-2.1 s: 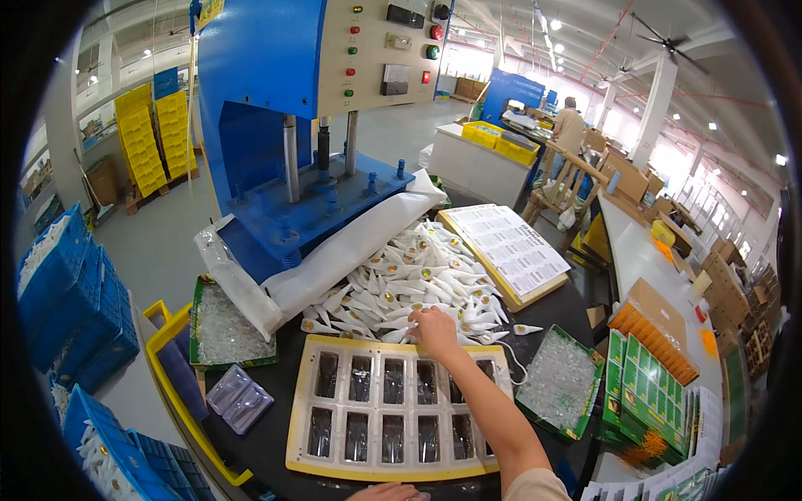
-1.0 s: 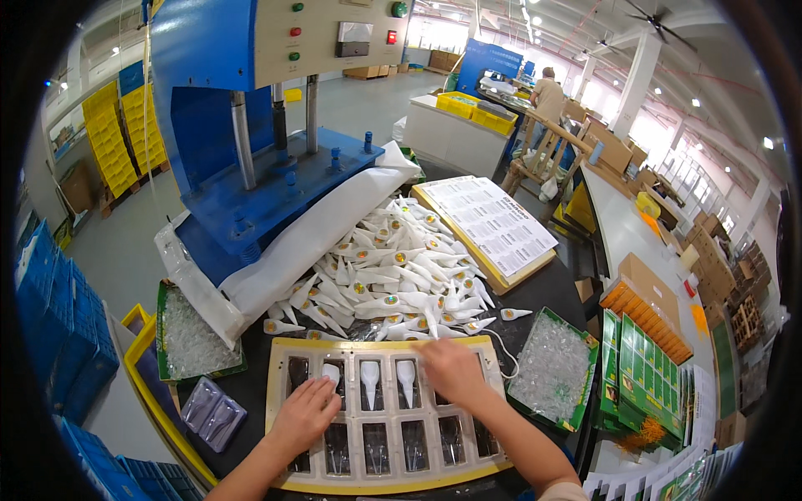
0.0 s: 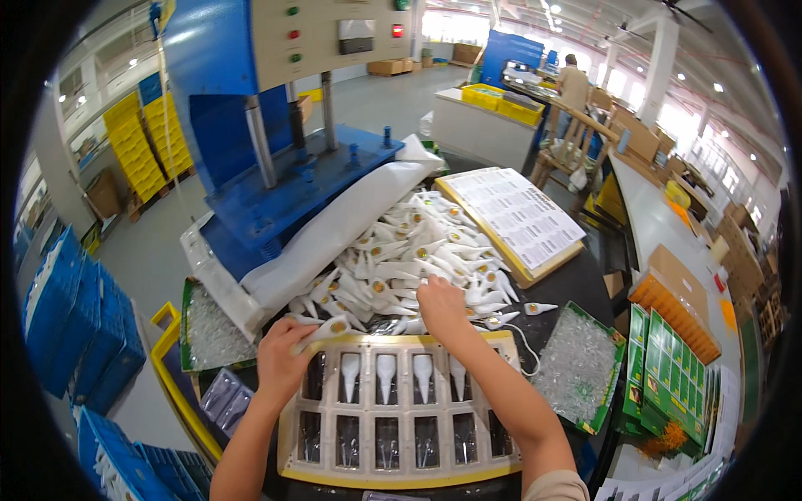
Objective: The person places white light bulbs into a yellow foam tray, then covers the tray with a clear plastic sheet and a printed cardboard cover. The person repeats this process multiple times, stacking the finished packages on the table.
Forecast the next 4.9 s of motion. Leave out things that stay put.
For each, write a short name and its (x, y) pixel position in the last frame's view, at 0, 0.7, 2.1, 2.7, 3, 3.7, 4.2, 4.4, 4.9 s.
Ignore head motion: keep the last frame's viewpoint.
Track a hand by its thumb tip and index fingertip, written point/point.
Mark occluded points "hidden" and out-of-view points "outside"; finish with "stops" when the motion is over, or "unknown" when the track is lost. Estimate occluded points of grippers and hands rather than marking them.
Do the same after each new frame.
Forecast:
white glue tube: (326, 331) (317, 368) stops
white glue tube: (539, 308) (539, 308) (539, 308) (539, 308) (539, 308) (539, 308) (534, 305) (507, 369) (493, 367)
left hand: (317, 346)/(316, 328) (293, 338)/(305, 324) (364, 442)/(348, 430) (366, 362)/(368, 349) (392, 312)/(394, 310) (412, 456)/(429, 436) (396, 478)/(390, 438) (414, 484)/(409, 444) (488, 468)/(502, 436)
right hand: (426, 304)/(424, 303) (445, 302)/(445, 299) (414, 316)/(411, 315) (417, 416)/(425, 408) (435, 314)/(431, 312) (502, 428)/(492, 418) (545, 316)/(541, 304) (525, 368)/(525, 353) (519, 316)/(515, 308)

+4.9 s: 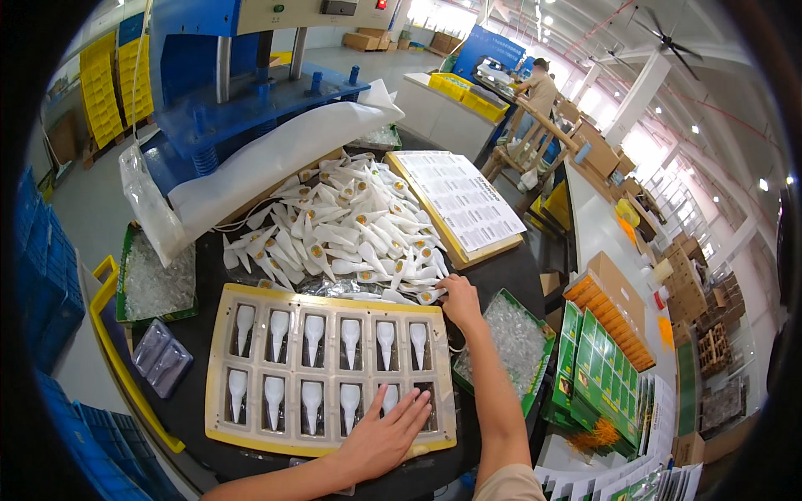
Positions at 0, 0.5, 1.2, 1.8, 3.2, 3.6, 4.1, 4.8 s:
white glue tube: (431, 296) (422, 403) stops
left hand: (411, 444)/(424, 411) (372, 485)/(367, 449) (153, 306)/(149, 290) (152, 308)/(154, 299) (247, 414)/(253, 398) (272, 418)/(273, 408) (245, 424)/(240, 413) (287, 425)/(291, 411)
right hand: (445, 296)/(442, 288) (441, 423)/(431, 409) (489, 350)/(496, 344) (423, 351)/(419, 342) (317, 350)/(317, 339) (294, 365)/(294, 358) (249, 379)/(246, 368) (328, 409)/(330, 404)

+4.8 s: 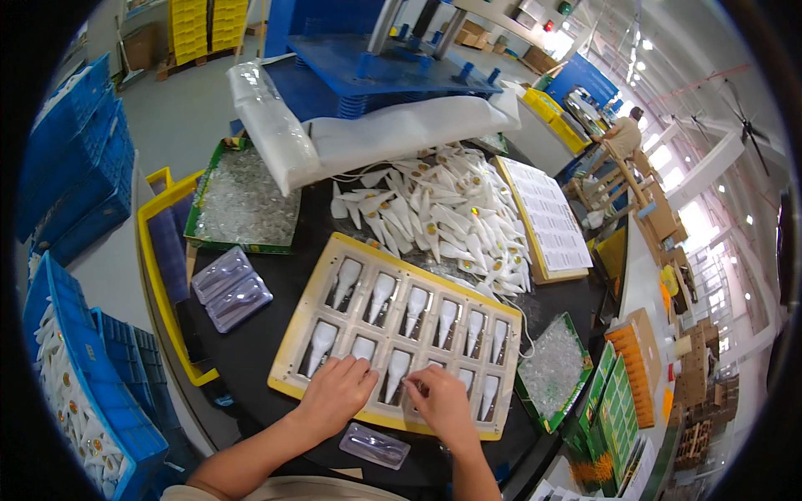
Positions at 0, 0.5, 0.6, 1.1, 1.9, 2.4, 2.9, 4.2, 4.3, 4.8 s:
stack of clear plastic blisters: (375, 446) (375, 446) (375, 446) (375, 446) (375, 446) (375, 446) (376, 445) (399, 488) (396, 489) (393, 477)
left hand: (360, 387)/(369, 374) (415, 345)/(431, 336) (430, 336)/(443, 330) (396, 317)/(407, 312) (478, 349)/(492, 347) (443, 380)/(459, 370) (376, 471)/(394, 446) outside/(429, 485) outside/(425, 487) (403, 482)/(416, 470)
right hand: (406, 380)/(409, 375) (460, 374)/(470, 365) (471, 348)/(479, 339) (472, 355)/(479, 349) (481, 392)/(492, 392) (540, 380)/(541, 376) (470, 402)/(475, 394) (371, 377)/(367, 369) (386, 379)/(382, 369) (620, 416)/(627, 415)

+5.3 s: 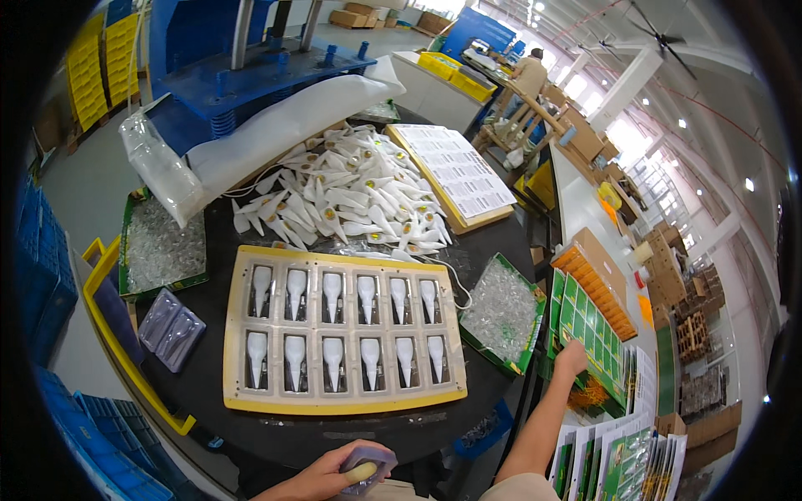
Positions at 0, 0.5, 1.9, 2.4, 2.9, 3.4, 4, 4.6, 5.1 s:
stack of clear plastic blisters: (366, 470) (376, 470) hidden hidden hidden (289, 465) (227, 449) (223, 434) (152, 365)
printed backing card: (589, 332) (593, 334) (576, 196) (344, 356) (348, 350) (354, 362) (354, 362) (354, 362) hidden
printed backing card with glue tubes: (454, 169) (454, 169) (454, 169) (454, 169) (454, 169) (454, 169) (454, 169) (464, 285) (356, 344)
yellow-edged twelve-slot tray: hidden hidden hidden hidden hidden (474, 194) (474, 194) (463, 291) (342, 319)
left hand: (378, 466)/(390, 450) (381, 469)/(392, 454) outside/(422, 495) outside/(421, 496) outside/(415, 486) (288, 463)/(315, 459) (209, 436)/(230, 430) (209, 426)/(221, 425) (136, 365)/(144, 354)
right hand: (572, 350)/(571, 355) (574, 352)/(574, 352) (585, 351)/(581, 348) (396, 433)/(388, 429) (396, 431)/(392, 426) (492, 397)/(496, 392) (475, 388)/(467, 388) (489, 377)/(512, 363) (439, 421)/(449, 421)

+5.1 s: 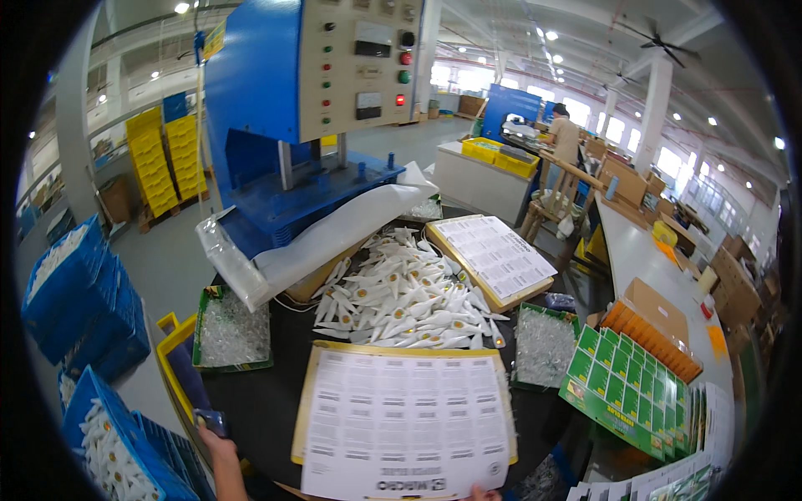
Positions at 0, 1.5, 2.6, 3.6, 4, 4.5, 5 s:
stack of clear plastic blisters: (211, 423) hidden (314, 460) (370, 427) (377, 441) (385, 459) (380, 460)
clear plastic blister: hidden hidden (332, 419) hidden hidden (368, 380) (368, 380)
left hand: (195, 419)/(204, 413) (307, 385)/(307, 391) (319, 452)/(322, 444) (385, 430)/(383, 424) (405, 437)/(404, 434) (402, 451)/(397, 443) (397, 451)/(397, 448)

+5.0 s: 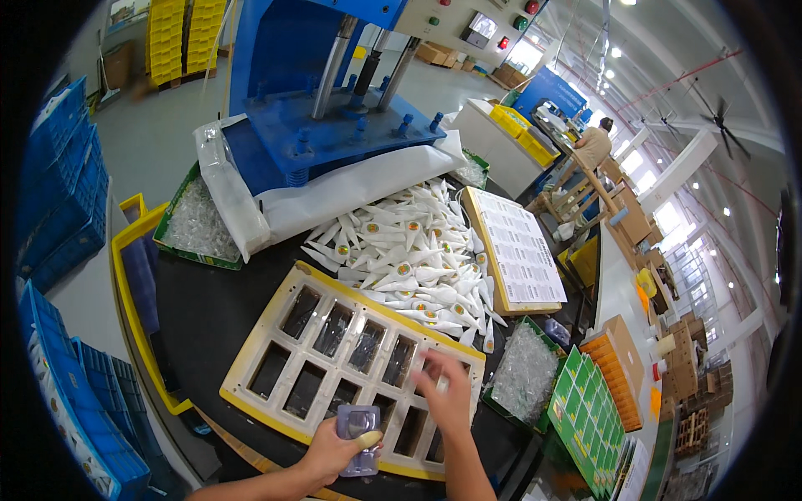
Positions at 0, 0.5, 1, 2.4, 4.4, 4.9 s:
stack of clear plastic blisters: (358, 440) (391, 437) (402, 443) (374, 467) (339, 482) (342, 477)
clear plastic blister: hidden hidden hidden (452, 436) (413, 429) (413, 429)
left hand: (381, 435)/(379, 429) (409, 433)/(407, 427) (432, 444)/(420, 428) (396, 467)/(393, 454) (353, 479)/(354, 466) (367, 478)/(363, 465)
right hand: (408, 378)/(417, 359) (432, 372)/(438, 367) (427, 431)/(433, 423) (434, 445)/(447, 429) (448, 432)/(455, 424) (383, 465)/(400, 445)

